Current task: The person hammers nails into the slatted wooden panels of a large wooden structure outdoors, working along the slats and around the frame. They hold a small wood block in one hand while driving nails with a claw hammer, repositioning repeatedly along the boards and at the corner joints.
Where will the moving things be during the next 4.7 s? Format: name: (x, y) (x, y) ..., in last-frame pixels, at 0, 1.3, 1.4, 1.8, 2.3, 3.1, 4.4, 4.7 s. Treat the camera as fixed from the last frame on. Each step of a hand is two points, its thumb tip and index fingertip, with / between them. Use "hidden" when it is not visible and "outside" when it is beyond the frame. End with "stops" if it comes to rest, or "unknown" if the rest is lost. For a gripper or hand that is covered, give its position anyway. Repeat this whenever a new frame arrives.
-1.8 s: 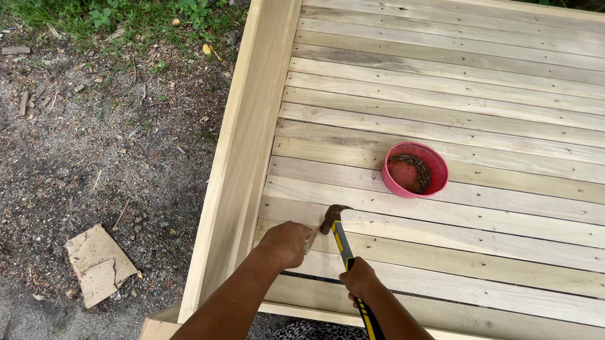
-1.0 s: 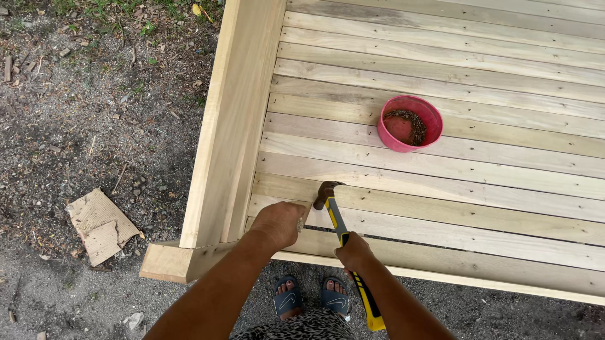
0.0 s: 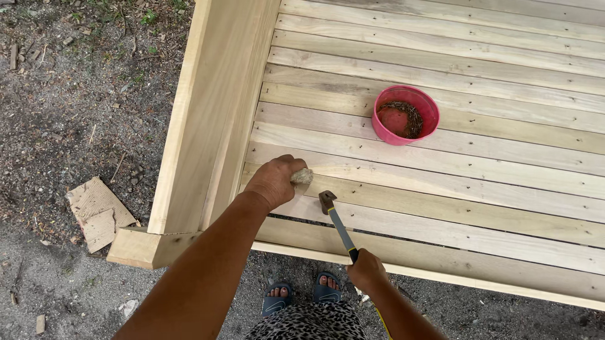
claw hammer with yellow and gray handle: (350, 247) (346, 235) (357, 226) (330, 245) (323, 249) (317, 244) (323, 247) (323, 243)
tapered wood block: (301, 179) (310, 174) (310, 174) (295, 177) (287, 176) (279, 178) (280, 183) (285, 185)
left hand: (291, 186)/(301, 174) (312, 183)/(306, 166) (311, 183)/(305, 166) (302, 189)/(296, 173) (296, 188)/(291, 173) (292, 187)/(288, 173) (289, 197)/(286, 179) (286, 197)/(286, 179)
right hand: (347, 266)/(357, 263) (325, 251)/(337, 254) (331, 246)/(341, 252) (315, 261)/(327, 257) (310, 264)/(323, 255) (307, 258)/(317, 257) (317, 265)/(325, 262) (310, 262)/(319, 265)

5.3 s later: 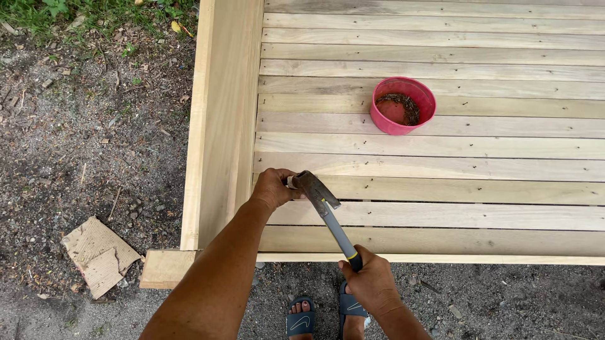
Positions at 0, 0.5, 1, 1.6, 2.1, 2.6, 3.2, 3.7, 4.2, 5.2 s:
claw hammer with yellow and gray handle: (346, 246) (347, 244) (358, 243) (349, 259) (410, 257) (395, 265) (396, 266) (394, 266) (396, 267) (398, 261)
tapered wood block: (292, 184) (293, 184) (302, 186) (298, 185) (307, 192) (316, 200) hidden hidden hidden (314, 201)
left hand: (302, 200)/(298, 182) (304, 199)/(300, 182) (303, 198)/(299, 182) (300, 199)/(299, 184) (315, 185)/(308, 184) (305, 182)/(304, 186) (326, 182)/(323, 184) (328, 185)/(322, 187) (334, 184)/(328, 186) (348, 190)/(342, 185)
right hand: (339, 263)/(345, 258) (348, 262)/(356, 251) (344, 252)/(352, 252) (340, 277)/(348, 279) (395, 268)/(401, 273) (387, 277)/(395, 283) (387, 276)/(394, 277) (386, 277)/(395, 277) (389, 278)/(394, 282) (391, 273)/(398, 274)

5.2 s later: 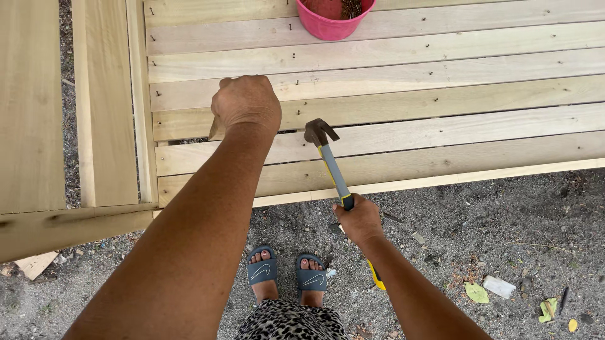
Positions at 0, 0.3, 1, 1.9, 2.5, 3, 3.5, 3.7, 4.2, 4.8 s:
claw hammer with yellow and gray handle: (343, 192) (344, 193) (333, 187) (345, 198) (344, 197) (340, 203) (341, 170) (340, 168) (308, 185) (256, 207)
tapered wood block: (216, 128) (216, 129) (219, 127) (241, 114) (241, 114) (241, 114) (241, 114) (241, 114) (237, 117) (241, 112)
left hand: (261, 109)/(254, 104) (261, 112)/(252, 107) (267, 118)/(256, 107) (290, 164)/(294, 128) (294, 182)/(290, 151) (284, 204)/(278, 169) (264, 179)/(245, 148) (259, 130)/(197, 93) (285, 119)/(290, 99) (213, 154)/(206, 119)
right hand: (334, 206)/(344, 206) (331, 200)/(337, 197) (325, 199)/(334, 194) (335, 212)/(347, 210) (335, 212)/(343, 209) (329, 218)/(338, 218) (328, 184)/(338, 192) (325, 181)/(335, 189) (291, 197)/(301, 205) (245, 219)/(259, 215)

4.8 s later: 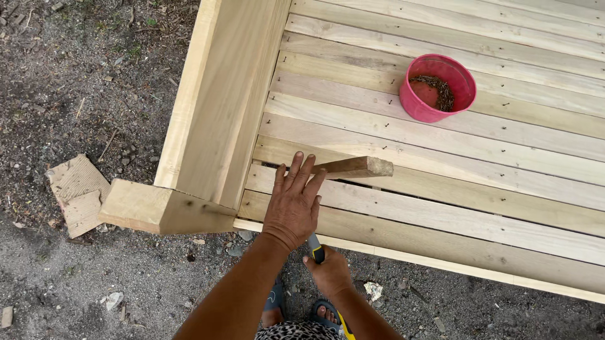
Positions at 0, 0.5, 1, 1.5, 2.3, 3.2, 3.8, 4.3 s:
claw hammer with yellow and gray handle: (317, 249) (276, 194) (278, 233) (276, 239) (287, 242) (314, 230) (324, 216) (342, 204)
tapered wood block: (344, 168) (344, 168) (344, 168) (344, 168) (344, 168) (343, 165) (315, 155) hidden
left hand: (316, 198)/(322, 169) (318, 208)/(317, 178) (325, 247)/(335, 215) (326, 259)/(338, 227) (331, 227)/(364, 196) (392, 188)/(391, 166) (311, 136)/(305, 120) (310, 164)/(298, 172)
right hand: (305, 258)/(316, 258) (260, 242)/(267, 222) (267, 235)/(281, 238) (260, 248)/(272, 256) (270, 262)/(279, 264) (319, 243)/(323, 238) (337, 230)/(335, 228) (362, 219)/(362, 219)

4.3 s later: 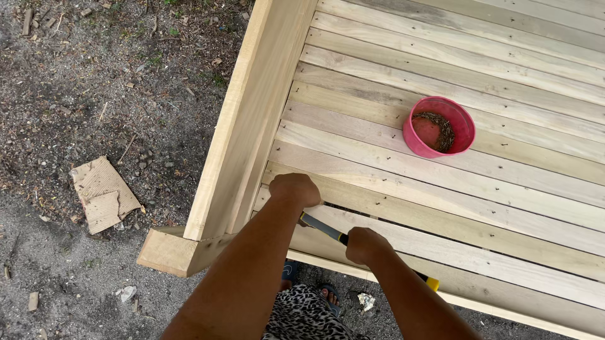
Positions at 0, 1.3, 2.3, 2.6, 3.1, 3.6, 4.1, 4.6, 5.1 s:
claw hammer with yellow and gray handle: (340, 236) (377, 228) (350, 188) (336, 195) (328, 193) (302, 177) (300, 165) (307, 158) (316, 161)
tapered wood block: hidden (327, 196) (315, 199) (305, 214) (302, 217) (305, 201) (253, 167) (263, 170) (257, 178)
left hand: (313, 204)/(302, 208) (334, 199)/(323, 192) (317, 189)/(327, 193) (301, 206)/(311, 208) (299, 213)/(312, 212) (278, 190)/(284, 190) (277, 178)/(238, 175) (299, 173)/(254, 176) (294, 178)/(247, 170)
right hand: (357, 253)/(357, 252) (396, 239)/(393, 236) (342, 188)/(358, 200) (330, 197)/(348, 204) (324, 197)/(340, 202) (306, 181)/(320, 175) (304, 170)/(316, 161) (310, 162)/(322, 153) (318, 169)/(327, 160)

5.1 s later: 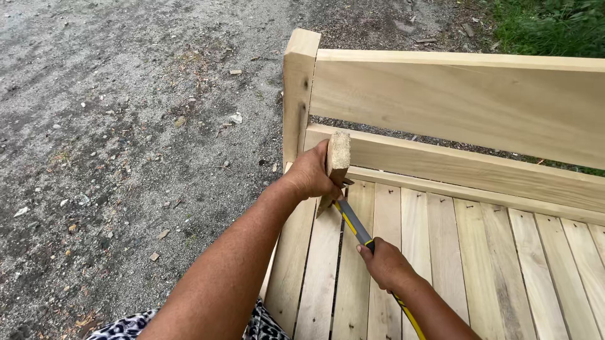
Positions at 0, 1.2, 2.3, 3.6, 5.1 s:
claw hammer with yellow and gray handle: (367, 242) (380, 204) (386, 197) (393, 173) (372, 211)
tapered wood block: (335, 170) (317, 177) (320, 176) (311, 176) (312, 185)
left hand: (341, 199)/(341, 149) (328, 202)/(326, 164) (333, 189)/(319, 151) (321, 193)/(311, 158) (320, 199)/(314, 159)
right hand: (358, 244)/(371, 259) (367, 215)/(387, 221) (367, 199)/(375, 202) (382, 178)/(392, 189) (361, 211)/(372, 223)

